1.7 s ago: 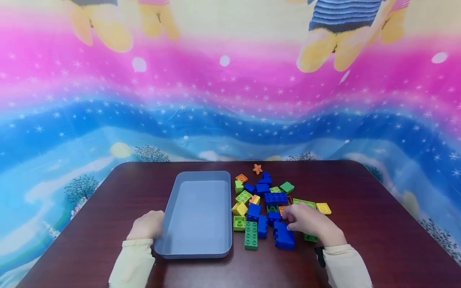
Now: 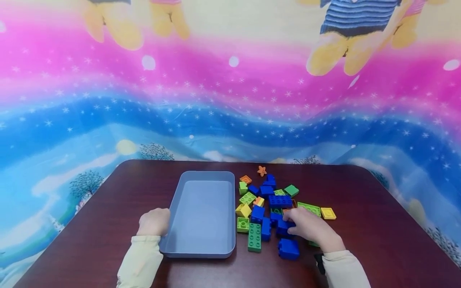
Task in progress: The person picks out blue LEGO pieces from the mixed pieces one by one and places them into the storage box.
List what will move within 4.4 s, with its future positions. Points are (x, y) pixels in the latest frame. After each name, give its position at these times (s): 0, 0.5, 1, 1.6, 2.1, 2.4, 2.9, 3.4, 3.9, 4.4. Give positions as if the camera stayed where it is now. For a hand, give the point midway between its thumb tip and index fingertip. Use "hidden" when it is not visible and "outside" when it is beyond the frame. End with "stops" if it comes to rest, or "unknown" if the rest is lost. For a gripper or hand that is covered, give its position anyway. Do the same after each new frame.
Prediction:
blue rectangular brick: (285, 229) (268, 214) (226, 224) (207, 242) stops
tall blue square brick: (289, 249) (289, 249) (289, 249) (289, 249) (289, 249) (289, 249) (289, 249) (289, 249) (287, 252) (281, 241)
right hand: (287, 231) (269, 219) (227, 227) (211, 244) (211, 248) (216, 240) (247, 234) (277, 248) (290, 254) (283, 243)

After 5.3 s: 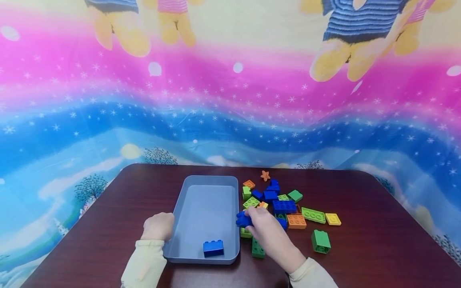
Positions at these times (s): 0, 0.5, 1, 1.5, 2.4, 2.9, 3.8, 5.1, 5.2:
tall blue square brick: (245, 219) (230, 221) (220, 230) (221, 237) (225, 241) stops
right hand: (247, 224) (232, 227) (220, 234) (221, 239) (229, 232) (261, 213) (289, 215) stops

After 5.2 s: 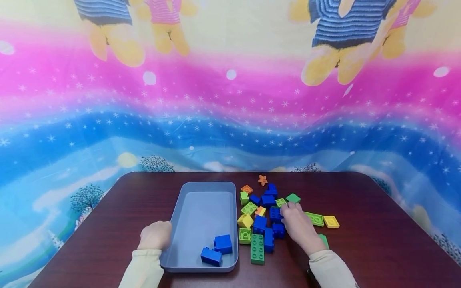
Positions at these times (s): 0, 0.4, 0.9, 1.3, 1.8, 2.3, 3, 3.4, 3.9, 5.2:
flat blue eight-stud brick: (279, 214) (273, 214) (260, 214) (247, 216) (229, 224) (217, 238) (217, 237) (216, 236) (213, 234) (201, 248)
right hand: (284, 219) (278, 220) (265, 221) (252, 223) (233, 232) (220, 245) (220, 244) (219, 241) (215, 239) (208, 248)

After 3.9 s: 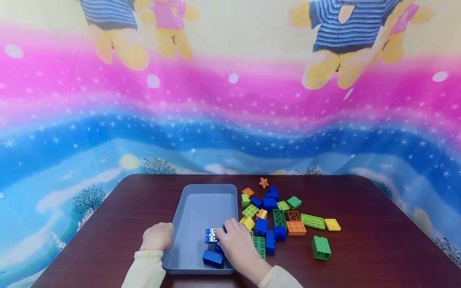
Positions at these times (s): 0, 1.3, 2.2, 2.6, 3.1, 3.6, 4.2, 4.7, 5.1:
flat blue eight-stud brick: (215, 236) (203, 249) stops
right hand: (217, 241) (209, 249) (248, 223) (260, 224) (262, 230) (262, 233) (260, 233) (260, 230) (262, 222)

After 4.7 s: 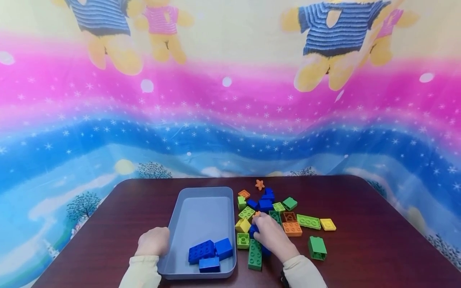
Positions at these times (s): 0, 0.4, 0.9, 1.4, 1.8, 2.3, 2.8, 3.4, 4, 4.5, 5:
blue square brick: (254, 230) (257, 223) (241, 214) (226, 230) (226, 232) (224, 239) stops
right hand: (256, 231) (258, 224) (241, 220) (225, 237) (225, 237) (225, 239) (226, 247) (226, 247) (235, 231) (270, 226) (277, 235)

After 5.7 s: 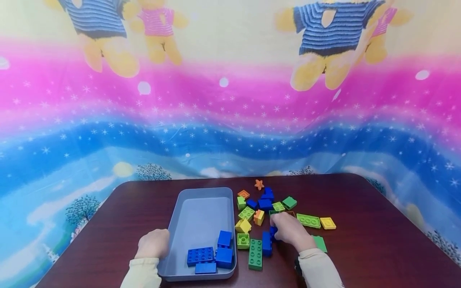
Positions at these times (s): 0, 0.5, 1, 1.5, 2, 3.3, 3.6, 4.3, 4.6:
small blue brick: (274, 232) (274, 232) (273, 227) (268, 222) (240, 212) (224, 230) stops
right hand: (277, 234) (277, 234) (275, 229) (269, 224) (241, 214) (228, 231) (234, 226) (259, 233) (264, 247)

